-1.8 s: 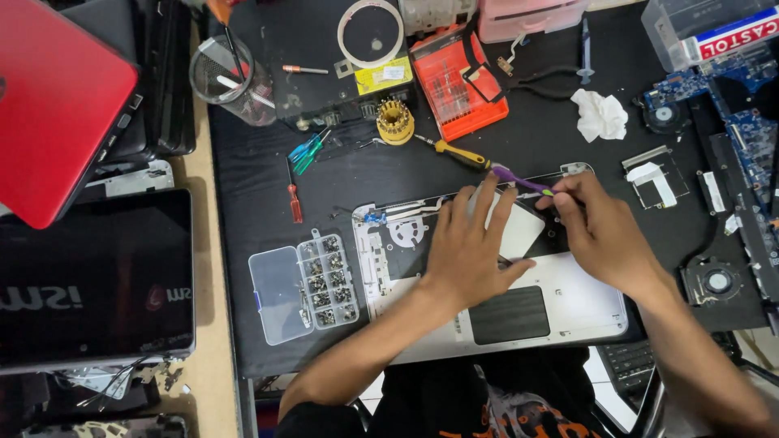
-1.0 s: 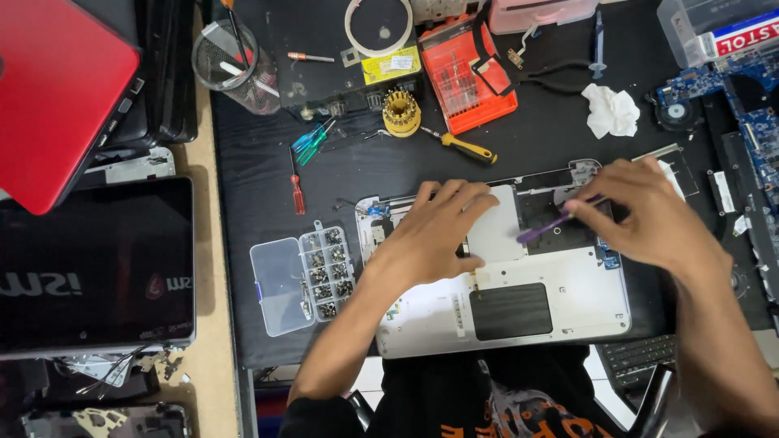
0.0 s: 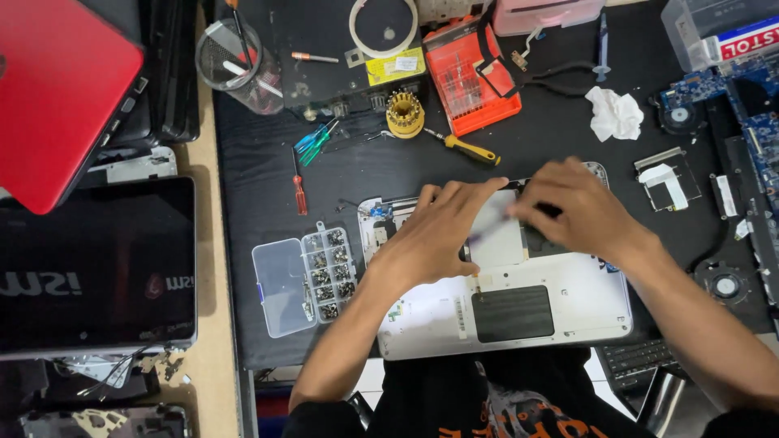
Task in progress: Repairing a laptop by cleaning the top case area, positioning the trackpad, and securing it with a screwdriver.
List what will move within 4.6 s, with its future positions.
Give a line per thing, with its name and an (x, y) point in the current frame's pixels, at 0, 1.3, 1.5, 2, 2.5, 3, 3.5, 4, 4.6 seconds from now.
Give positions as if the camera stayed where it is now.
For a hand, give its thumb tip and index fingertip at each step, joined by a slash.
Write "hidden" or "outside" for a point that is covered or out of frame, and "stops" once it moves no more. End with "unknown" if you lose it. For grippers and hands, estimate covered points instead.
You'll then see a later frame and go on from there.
purple toothbrush: (514, 213) (515, 183) (514, 196) (528, 192) (528, 198) (527, 232) (562, 233) (552, 216) (554, 198)
left hand: (470, 276)/(501, 184) (473, 269)/(491, 171) (473, 270)/(490, 174) (472, 271)/(490, 184) (471, 270)/(490, 189) (472, 272)/(492, 190) (479, 272)/(497, 197) (481, 272)/(498, 191) (475, 271)/(498, 189)
right hand: (507, 211)/(523, 215) (523, 172)/(535, 183) (514, 187)/(527, 196) (530, 180)/(544, 189) (529, 190)/(550, 199) (516, 227)/(541, 229) (566, 233)/(559, 225) (556, 215)/(555, 207) (552, 187)/(563, 191)

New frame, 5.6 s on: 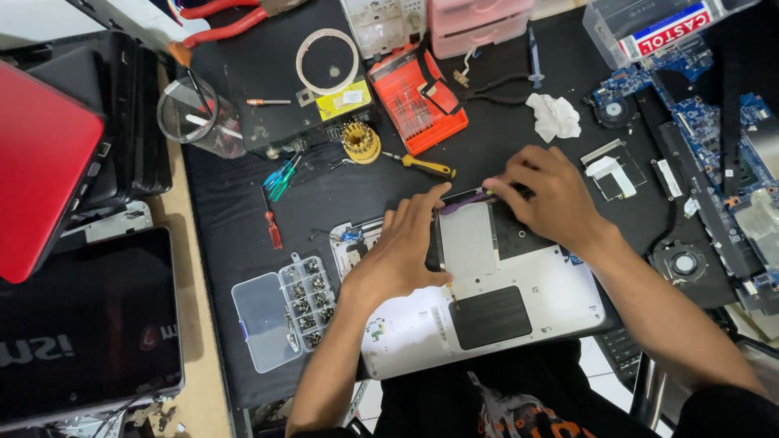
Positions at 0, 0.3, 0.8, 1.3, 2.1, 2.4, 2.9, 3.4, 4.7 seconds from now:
purple toothbrush: (487, 193) (494, 200) (518, 192) (531, 166) (544, 182) (524, 169) (525, 188) (494, 219) (484, 218)
trackpad module (silver face, green circuit back): (467, 241) (466, 240) (467, 240) (466, 238) (482, 230) (486, 236) (469, 239) stops
left hand: (442, 285)/(448, 187) (439, 283)/(448, 189) (452, 282)/(452, 200) (453, 282)/(454, 197) (458, 243)/(466, 247) (460, 241)/(460, 241) (428, 223)/(438, 234) (416, 231)/(443, 227) (451, 276)/(454, 209)
right hand: (485, 182)/(503, 191) (493, 187)/(513, 193) (517, 187)/(528, 186) (535, 156)/(537, 156) (516, 186)/(494, 198) (508, 194)/(499, 193) (499, 212)/(493, 203) (493, 211)/(499, 202) (482, 227)/(483, 225)

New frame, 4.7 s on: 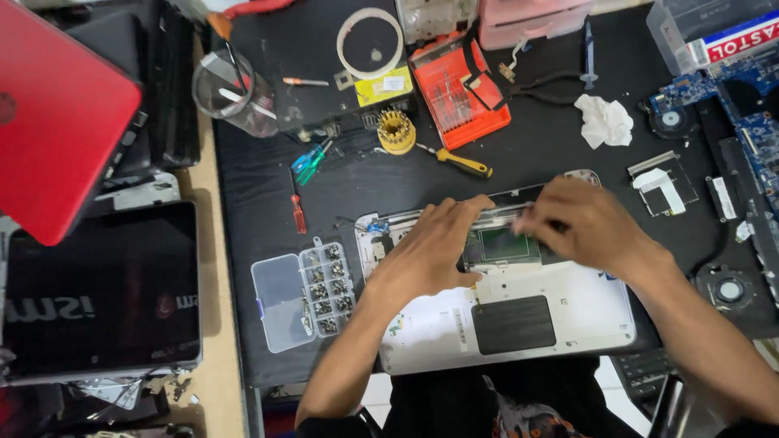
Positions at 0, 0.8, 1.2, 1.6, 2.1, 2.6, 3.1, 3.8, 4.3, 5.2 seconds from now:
purple toothbrush: (521, 224) (515, 215) (509, 229) (498, 204) (504, 207) (519, 204) (530, 216) (542, 250) (556, 249) (511, 259)
right hand: (517, 233)/(519, 231) (511, 210)/(532, 222) (502, 218)/(525, 228) (495, 192)/(517, 200) (503, 199)/(526, 203) (517, 197)/(540, 202) (533, 213)/(552, 216) (549, 242)/(564, 243) (560, 245)/(580, 254) (515, 252)/(531, 253)

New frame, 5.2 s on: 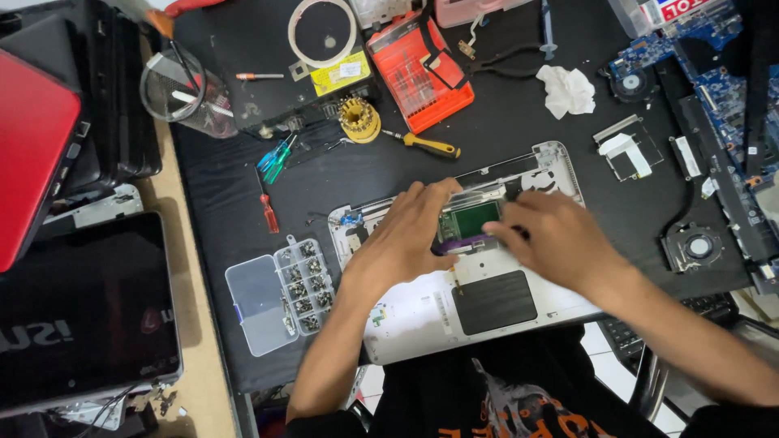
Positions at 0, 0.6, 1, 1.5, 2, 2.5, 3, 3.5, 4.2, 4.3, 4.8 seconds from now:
purple toothbrush: (487, 236) (549, 249) (541, 236) (527, 242) (553, 238) (559, 210) (558, 232) (566, 227) (507, 242) (510, 239) (506, 150)
left hand: (458, 263)/(460, 197) (464, 260)/(455, 237) (461, 259)/(455, 240) (458, 256)/(452, 239) (453, 260)/(452, 240) (453, 259)/(450, 243) (451, 262)/(451, 243) (456, 265)/(459, 213) (460, 263)/(465, 200) stops
right hand: (489, 229)/(506, 229) (568, 255)/(566, 241) (562, 240)/(554, 233) (549, 248)/(542, 253) (570, 246)/(564, 237) (574, 209)/(570, 205) (579, 232)/(566, 230) (586, 229)/(575, 222) (522, 242)/(522, 240) (524, 235)/(523, 233) (535, 135)/(517, 117)

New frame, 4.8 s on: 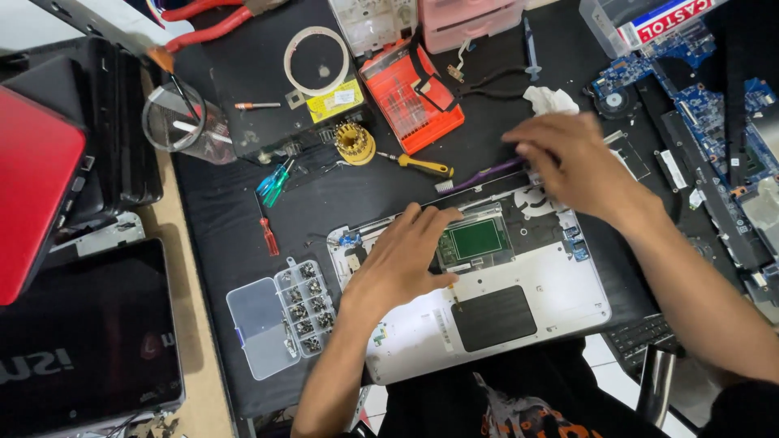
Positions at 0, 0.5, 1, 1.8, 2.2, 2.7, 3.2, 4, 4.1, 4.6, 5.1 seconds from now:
crumpled white tissue: (550, 102) (503, 213) (507, 249) (499, 252) (497, 253) (508, 247) (490, 252) (502, 245) (515, 238) (498, 250) (497, 258)
right hand: (523, 154)/(505, 137) (521, 219)/(545, 242) (531, 267)/(503, 264) (524, 266)/(496, 268) (510, 271)/(499, 277) (519, 260)/(513, 276) (499, 265)/(493, 278) (509, 260)/(505, 275) (527, 253)/(513, 269) (506, 273)/(497, 263) (531, 271)/(501, 257)

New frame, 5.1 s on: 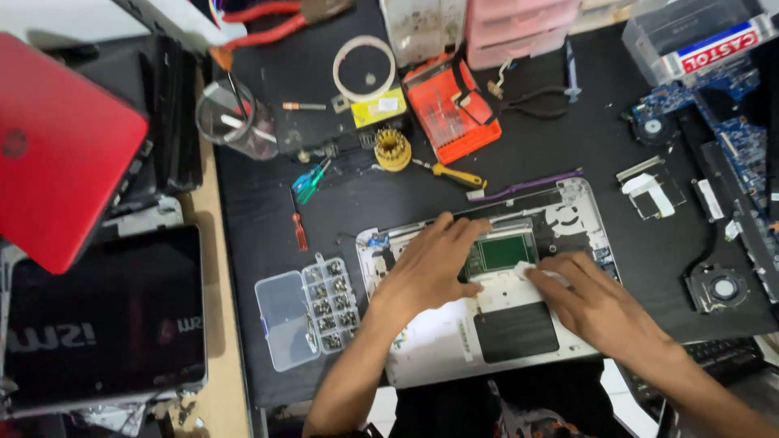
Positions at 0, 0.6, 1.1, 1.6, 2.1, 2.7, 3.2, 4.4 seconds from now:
crumpled white tissue: (525, 270) (533, 270) (518, 275) (482, 277) (467, 271) (473, 253) (477, 238) (498, 230)
left hand: (483, 292)/(488, 229) (477, 292)/(487, 226) (478, 291)/(487, 226) (472, 293)/(487, 223) (468, 291)/(485, 222) (465, 295)/(486, 212) stops
right hand: (557, 286)/(528, 270) (556, 295)/(538, 284) (543, 298)/(521, 286) (502, 292)/(484, 289) (487, 281)/(472, 277) (481, 268)/(468, 261) (499, 261)/(484, 250) (509, 263)/(498, 238)

